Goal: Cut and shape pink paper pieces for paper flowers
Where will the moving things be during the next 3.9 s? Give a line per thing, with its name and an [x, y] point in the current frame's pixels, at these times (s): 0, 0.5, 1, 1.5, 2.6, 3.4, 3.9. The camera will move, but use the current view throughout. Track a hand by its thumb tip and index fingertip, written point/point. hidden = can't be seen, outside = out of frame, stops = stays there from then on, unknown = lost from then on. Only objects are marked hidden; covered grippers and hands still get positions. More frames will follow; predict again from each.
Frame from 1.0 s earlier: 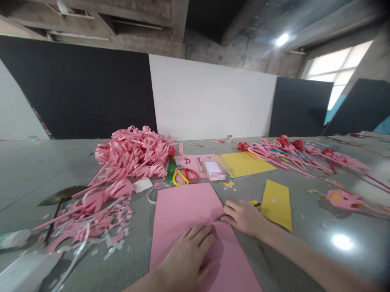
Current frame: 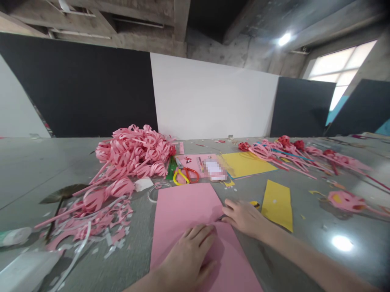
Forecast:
yellow and black utility knife: [252, 204] [253, 204] [255, 205] [256, 205] [259, 205] [263, 205] [265, 204]
right hand: [223, 219]/[227, 215] [223, 219]/[227, 215] [225, 218]/[229, 215] [225, 217]/[230, 215] [230, 217]/[232, 214] [233, 217]/[237, 214] [235, 216]/[239, 213]

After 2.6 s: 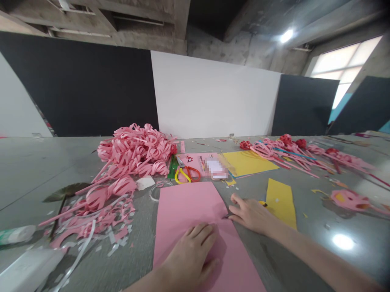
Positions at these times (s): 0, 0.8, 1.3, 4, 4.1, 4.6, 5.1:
yellow and black utility knife: [261, 204] [265, 203] [268, 203] hidden [263, 254] [265, 251] [267, 249]
left hand: [218, 262]/[222, 232] [217, 262]/[222, 232] [217, 262]/[222, 232] [220, 241]/[223, 210] stops

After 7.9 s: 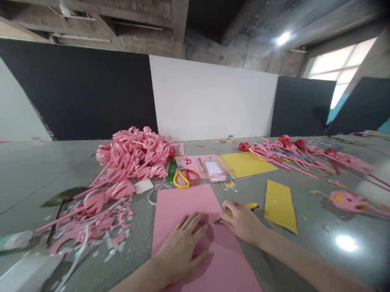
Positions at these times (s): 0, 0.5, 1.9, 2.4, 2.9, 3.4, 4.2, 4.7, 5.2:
yellow and black utility knife: [249, 207] [250, 207] [255, 207] [257, 207] [259, 207] [267, 204] [256, 248] stops
small yellow paper piece: [280, 205] [280, 205] [280, 205] [280, 205] [280, 205] [280, 205] [280, 232] stops
right hand: [222, 218]/[224, 220] [221, 218]/[223, 219] [225, 218]/[227, 219] [227, 218]/[228, 219] [228, 217]/[229, 219] [236, 210]/[237, 214] [227, 215]/[223, 229] [227, 217]/[223, 230] [226, 219]/[222, 230]

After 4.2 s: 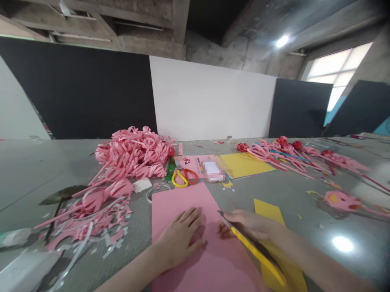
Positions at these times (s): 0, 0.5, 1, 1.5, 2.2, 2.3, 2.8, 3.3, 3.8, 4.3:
yellow and black utility knife: [251, 245] [253, 246] [253, 246] [275, 228] [255, 198] [248, 202] stops
small yellow paper piece: [274, 229] [274, 227] [273, 226] [280, 254] [274, 205] stops
right hand: [224, 214]/[220, 227] [224, 215]/[219, 227] [223, 217]/[219, 228] [241, 204]/[248, 214] [224, 202]/[224, 205] [218, 211]/[219, 214] [217, 216]/[220, 217] stops

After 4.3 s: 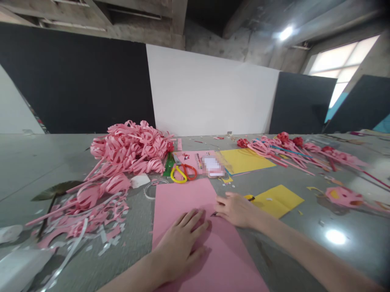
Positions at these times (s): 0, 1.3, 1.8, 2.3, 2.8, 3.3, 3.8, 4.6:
yellow and black utility knife: [247, 198] [252, 199] [253, 199] [255, 199] [242, 234] [244, 238] [245, 241] [215, 202]
right hand: [217, 212]/[220, 213] [221, 212]/[223, 212] [220, 212]/[223, 213] [222, 211]/[224, 213] [218, 204]/[221, 215] [218, 205]/[219, 218] [218, 207]/[218, 220] [218, 203]/[218, 207]

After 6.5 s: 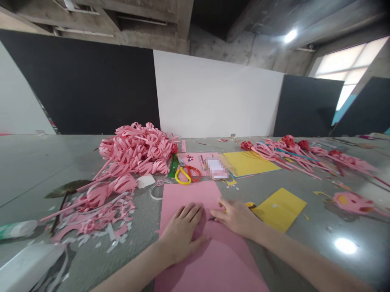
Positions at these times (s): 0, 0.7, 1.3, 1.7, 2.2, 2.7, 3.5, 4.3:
yellow and black utility knife: [249, 205] [249, 205] [250, 204] [252, 205] [254, 205] [256, 205] [262, 208] [249, 242]
right hand: [217, 217]/[213, 214] [218, 217]/[206, 210] [219, 216]/[208, 211] [220, 216]/[212, 212] [221, 216]/[215, 213] [223, 216]/[217, 213] [226, 211]/[222, 208] [222, 211]/[224, 225]

